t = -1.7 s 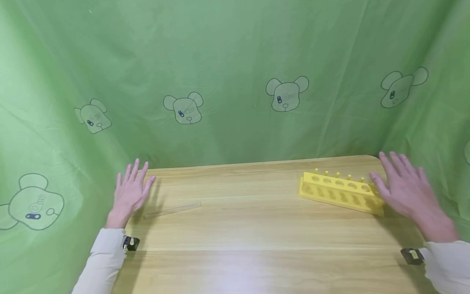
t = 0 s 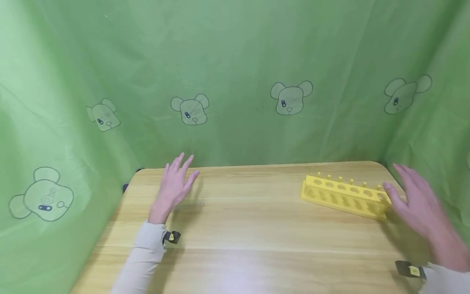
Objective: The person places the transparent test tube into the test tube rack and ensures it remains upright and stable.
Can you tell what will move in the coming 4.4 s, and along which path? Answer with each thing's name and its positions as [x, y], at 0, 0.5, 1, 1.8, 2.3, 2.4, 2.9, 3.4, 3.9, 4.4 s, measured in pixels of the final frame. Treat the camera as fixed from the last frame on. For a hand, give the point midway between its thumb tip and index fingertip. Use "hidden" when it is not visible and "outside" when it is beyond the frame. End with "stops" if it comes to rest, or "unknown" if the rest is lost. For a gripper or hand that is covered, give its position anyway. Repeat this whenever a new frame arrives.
left hand: [208, 163] [228, 163] [250, 167] [281, 178] [295, 179] [297, 180] [308, 186] [320, 184] [327, 184] [330, 184]
right hand: [400, 174] [402, 174] [395, 177] [385, 182] [381, 187] [381, 188] [379, 191] [377, 193] stops

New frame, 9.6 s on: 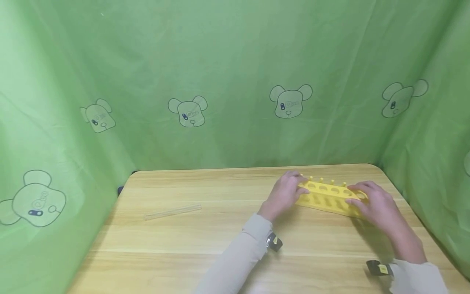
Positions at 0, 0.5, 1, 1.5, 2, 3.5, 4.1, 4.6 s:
yellow test tube rack: [327, 197] [322, 197] [317, 197] [312, 196] [309, 195] [297, 192] [293, 191] [290, 190]
left hand: [319, 185] [314, 185] [309, 185] [306, 186] [302, 185] [290, 183] [287, 183] [284, 183]
right hand: [356, 194] [351, 193] [346, 193] [342, 193] [339, 192] [325, 188] [322, 186] [318, 186]

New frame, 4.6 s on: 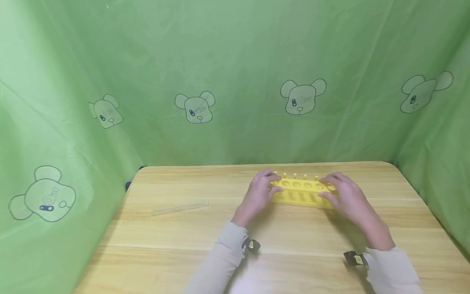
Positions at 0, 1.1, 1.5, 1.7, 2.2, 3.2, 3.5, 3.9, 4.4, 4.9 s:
yellow test tube rack: [300, 190] [291, 190] [288, 190] [286, 190] [282, 190] [273, 190] [270, 190] [267, 189] stops
left hand: [293, 183] [285, 183] [282, 183] [280, 183] [276, 183] [267, 183] [264, 183] [262, 183] stops
right hand: [330, 187] [321, 185] [317, 185] [315, 185] [311, 185] [301, 184] [298, 184] [295, 184] stops

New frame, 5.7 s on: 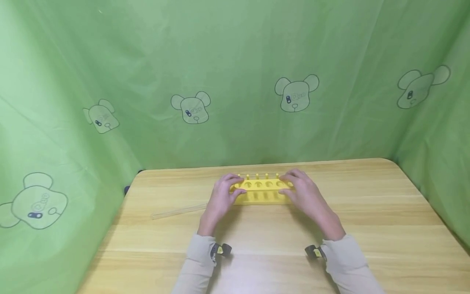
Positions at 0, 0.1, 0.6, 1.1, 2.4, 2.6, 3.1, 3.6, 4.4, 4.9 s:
left hand: [256, 185] [256, 185] [254, 184] [243, 183] [222, 189] [220, 191] [214, 194] [211, 198] [208, 205] [207, 207]

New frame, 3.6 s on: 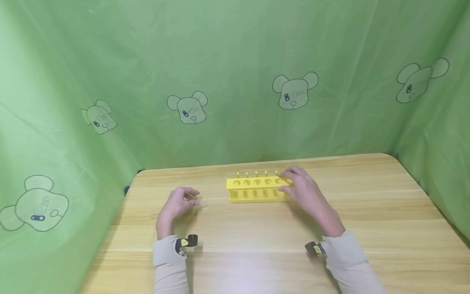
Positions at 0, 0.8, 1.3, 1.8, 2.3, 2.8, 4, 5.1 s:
transparent test tube: [180, 211] [180, 211] [180, 210] [180, 210] [180, 210] [180, 209] [180, 204] [181, 199]
left hand: [211, 197] [208, 204] [208, 206] [208, 206] [208, 206] [208, 205] [209, 193] [209, 184]

